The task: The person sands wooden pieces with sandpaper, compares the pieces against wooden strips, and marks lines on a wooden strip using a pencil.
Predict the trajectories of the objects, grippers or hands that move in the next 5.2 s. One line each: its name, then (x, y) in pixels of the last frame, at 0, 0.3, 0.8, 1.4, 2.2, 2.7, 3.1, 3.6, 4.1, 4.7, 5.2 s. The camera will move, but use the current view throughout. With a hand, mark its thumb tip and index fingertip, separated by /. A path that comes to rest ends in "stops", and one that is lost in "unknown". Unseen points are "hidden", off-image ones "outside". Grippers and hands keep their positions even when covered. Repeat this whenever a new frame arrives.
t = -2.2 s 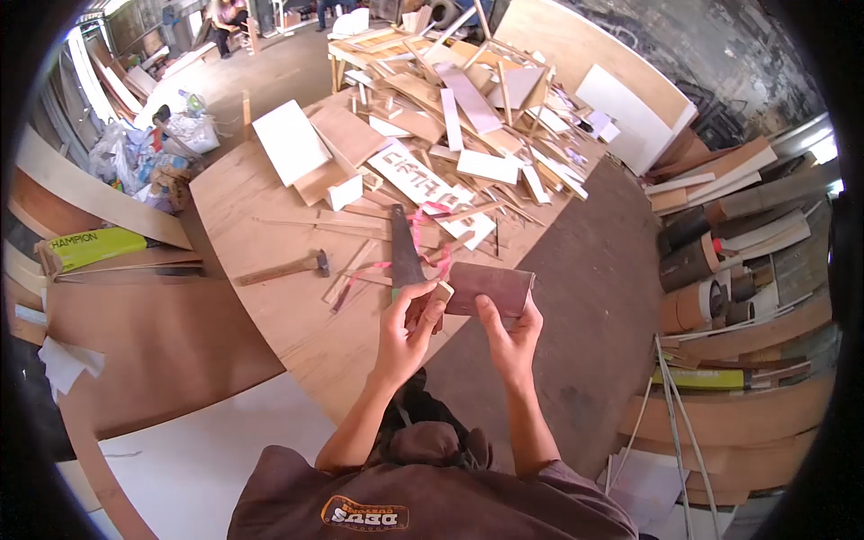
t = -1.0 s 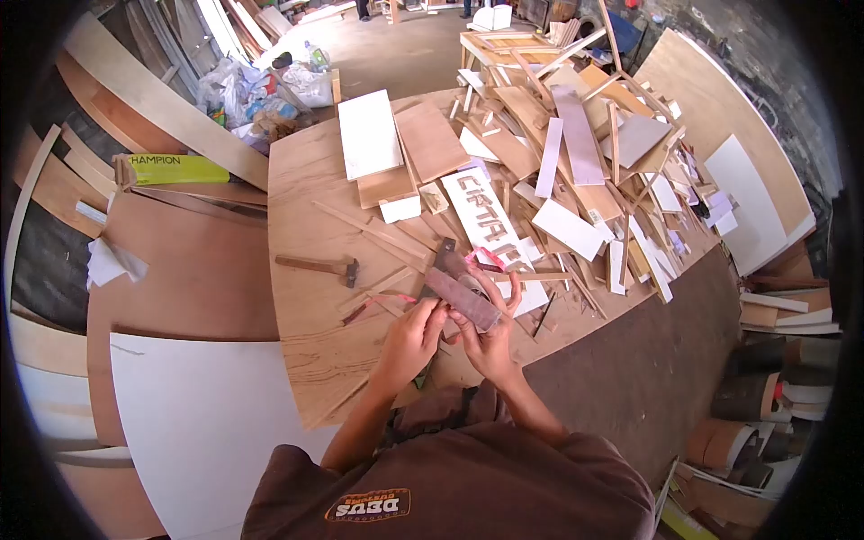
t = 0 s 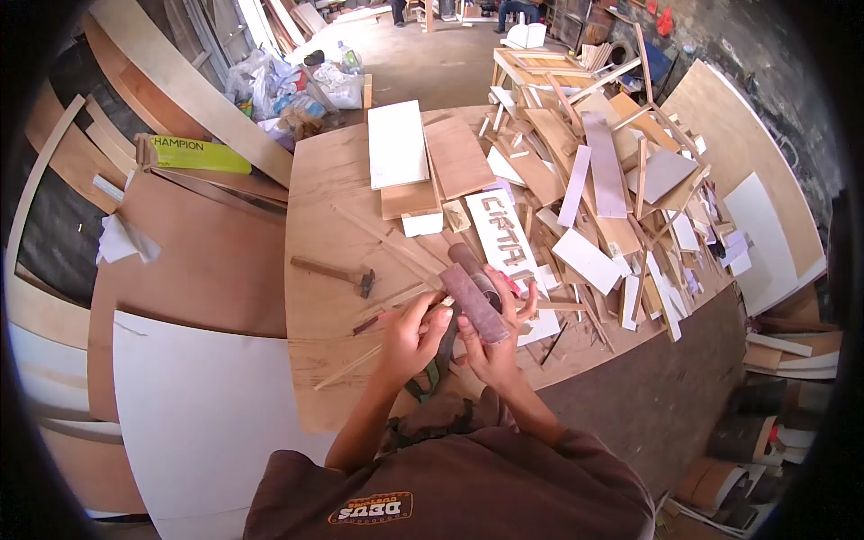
curled reddish-brown sandpaper: (474, 294) (485, 294) (482, 299) (487, 298) (486, 276) (484, 276) (483, 273) (481, 271) (465, 257) (483, 268) (484, 265)
long pale wooden strip: (445, 302) (458, 304) (470, 317) (455, 309) (458, 319) (453, 311) (444, 300) (438, 297) (448, 312) stops
left hand: (446, 310)/(444, 294) (455, 310)/(456, 304) (465, 319)/(465, 315) (458, 313)/(456, 308) (463, 320)/(463, 312) (449, 312)/(452, 308) (443, 301)/(445, 295) (436, 300)/(437, 290) (448, 316)/(447, 303) stops
right hand: (455, 321)/(457, 303) (467, 325)/(474, 310) (471, 328)/(475, 312) (481, 323)/(475, 296) (475, 325)/(460, 306) (474, 327)/(462, 302) (460, 327)/(446, 302) (456, 335)/(442, 304) (448, 314)/(435, 286) (458, 330)/(449, 294) (457, 324)/(446, 291)

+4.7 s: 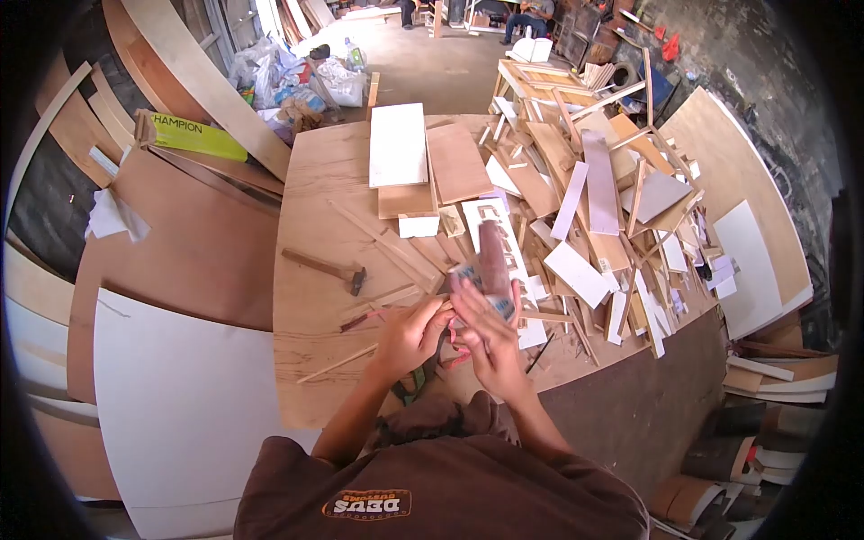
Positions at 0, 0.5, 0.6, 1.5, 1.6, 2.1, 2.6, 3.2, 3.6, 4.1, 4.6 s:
curled reddish-brown sandpaper: (489, 270) (490, 267) (496, 267) (472, 270) (468, 274) (482, 260) (487, 269) (479, 265) (482, 263) (474, 265) (490, 276)
long pale wooden strip: (447, 306) (447, 307) (451, 306) (432, 286) (424, 278) (441, 302) (439, 297) (446, 313) (441, 300) (450, 310) (444, 307)
left hand: (450, 313)/(450, 299) (451, 311)/(450, 299) (451, 312)/(451, 302) (432, 290)/(433, 286) (422, 284)/(423, 278) (442, 307)/(441, 299) (440, 304)/(440, 297) (446, 313)/(444, 308) (443, 305)/(443, 294) (452, 312)/(452, 305) (447, 315)/(446, 305)

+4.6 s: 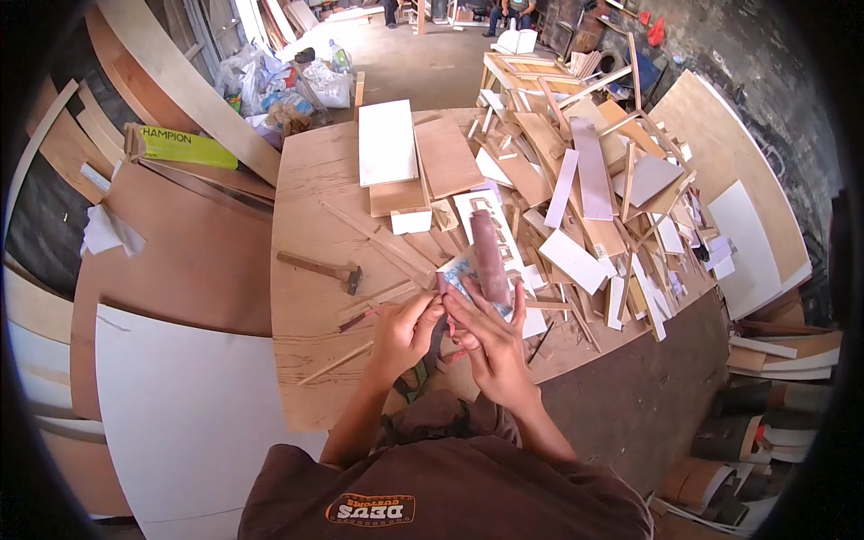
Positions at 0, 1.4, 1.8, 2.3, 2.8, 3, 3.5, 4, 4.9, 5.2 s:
curled reddish-brown sandpaper: (482, 265) (453, 262) (451, 275) (474, 261) (482, 254) (490, 261) (485, 248) (498, 254) stops
long pale wooden strip: (439, 298) (419, 294) (425, 301) (438, 297) (447, 299) (454, 306) (444, 292) (456, 288) stops
left hand: (441, 306)/(441, 297) (419, 298)/(420, 293) (426, 304)/(423, 301) (443, 301)/(441, 297) (453, 304)/(453, 299) (457, 307)/(456, 301) (448, 296)/(448, 290) (462, 298)/(460, 294) (452, 293)/(448, 290) (456, 294)/(453, 292)
right hand: (461, 328)/(447, 297) (460, 304)/(446, 277) (436, 320)/(426, 291) (453, 315)/(437, 283) (462, 312)/(446, 282) (465, 320)/(455, 289) (460, 314)/(448, 280) (477, 319)/(464, 281) (466, 305)/(454, 273) (463, 305)/(450, 271)

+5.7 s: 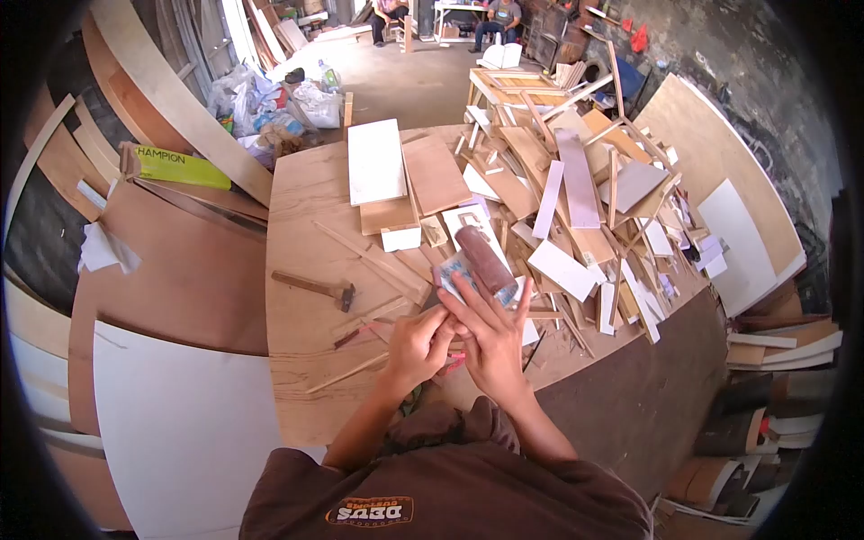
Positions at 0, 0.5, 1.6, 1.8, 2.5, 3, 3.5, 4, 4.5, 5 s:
curled reddish-brown sandpaper: (479, 266) (486, 274) (463, 254) (472, 257) (478, 257) (486, 267) (484, 256) (489, 265) (483, 256) (486, 259)
long pale wooden strip: (448, 315) (441, 298) (420, 296) (430, 296) (443, 305) (442, 301) (449, 301) (442, 290) stops
left hand: (455, 316)/(454, 314) (442, 302)/(442, 302) (421, 300)/(423, 294) (430, 299)/(431, 297) (446, 308)/(446, 304) (446, 305)/(446, 302) (451, 303)/(450, 302) (442, 293)/(441, 294) stops
right hand: (456, 326)/(443, 291) (464, 333)/(450, 297) (437, 315)/(424, 283) (445, 316)/(434, 283) (446, 315)/(439, 281) (455, 321)/(444, 287) (462, 314)/(450, 276) stops

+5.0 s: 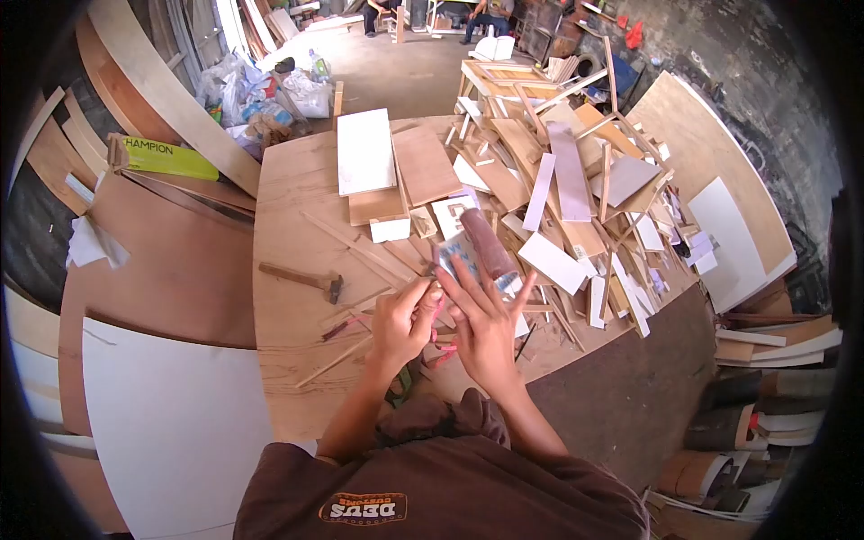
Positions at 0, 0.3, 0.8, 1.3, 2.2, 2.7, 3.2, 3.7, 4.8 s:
curled reddish-brown sandpaper: (479, 251) (481, 257) (473, 245) (475, 251) (491, 246) (469, 250) (474, 261) (464, 317) (478, 321)
long pale wooden strip: (435, 286) (432, 278) (436, 286) (429, 275) (414, 267) (426, 282) (432, 280) (465, 289) (264, 318)
left hand: (439, 290)/(438, 290) (432, 281)/(431, 282) (436, 287)/(436, 287) (430, 282)/(429, 283) (410, 272)/(412, 269) (426, 286)/(426, 287) (427, 285)/(427, 283) (466, 297)/(468, 272) (362, 372)/(369, 359)
right hand: (451, 307)/(441, 270) (450, 312)/(440, 275) (447, 300)/(436, 262) (446, 304)/(436, 270) (461, 297)/(453, 263) (440, 303)/(429, 270) (449, 303)/(441, 277) (457, 332)/(460, 314) (374, 364)/(377, 361)

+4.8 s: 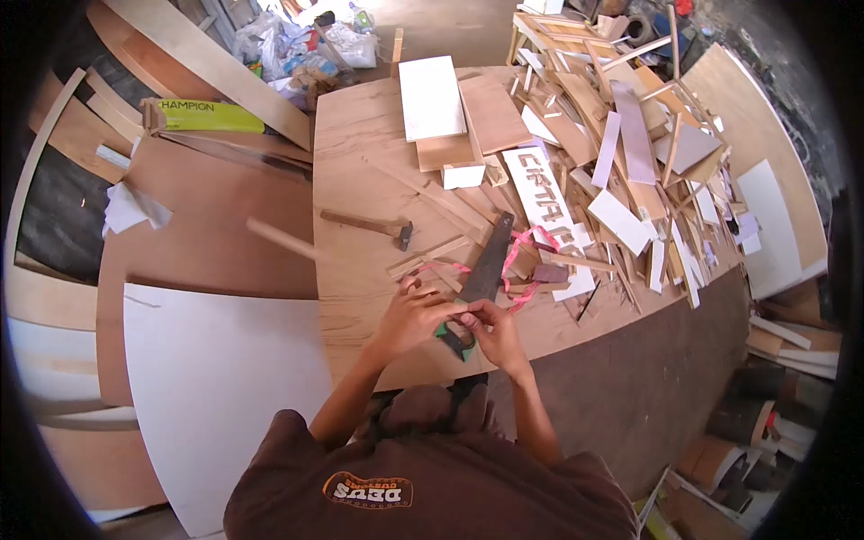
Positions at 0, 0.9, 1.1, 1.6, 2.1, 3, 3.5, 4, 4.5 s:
long pale wooden strip: (344, 266) (466, 267) (486, 347) (439, 446) (431, 438) (457, 382) (421, 373) (419, 375) (418, 382)
short pale wooden strip: hidden (449, 280) (449, 280) (449, 280) (449, 280) (449, 280) (449, 280) (450, 286) (412, 277)
left hand: (450, 322)/(460, 308) (351, 367)/(371, 357) (344, 370)/(358, 363) (337, 357)/(349, 355) (364, 355)/(370, 335) (388, 297)/(390, 296) (419, 266)/(428, 256) (415, 270)/(425, 262) (386, 271)/(394, 263)
right hand: (464, 313)/(465, 311) (379, 379)/(407, 377) (352, 381)/(350, 364) (357, 383)/(361, 369) (370, 372)/(380, 358) (419, 317)/(429, 307) (421, 302)/(432, 298) (416, 301)/(430, 298) (423, 324)/(445, 311)

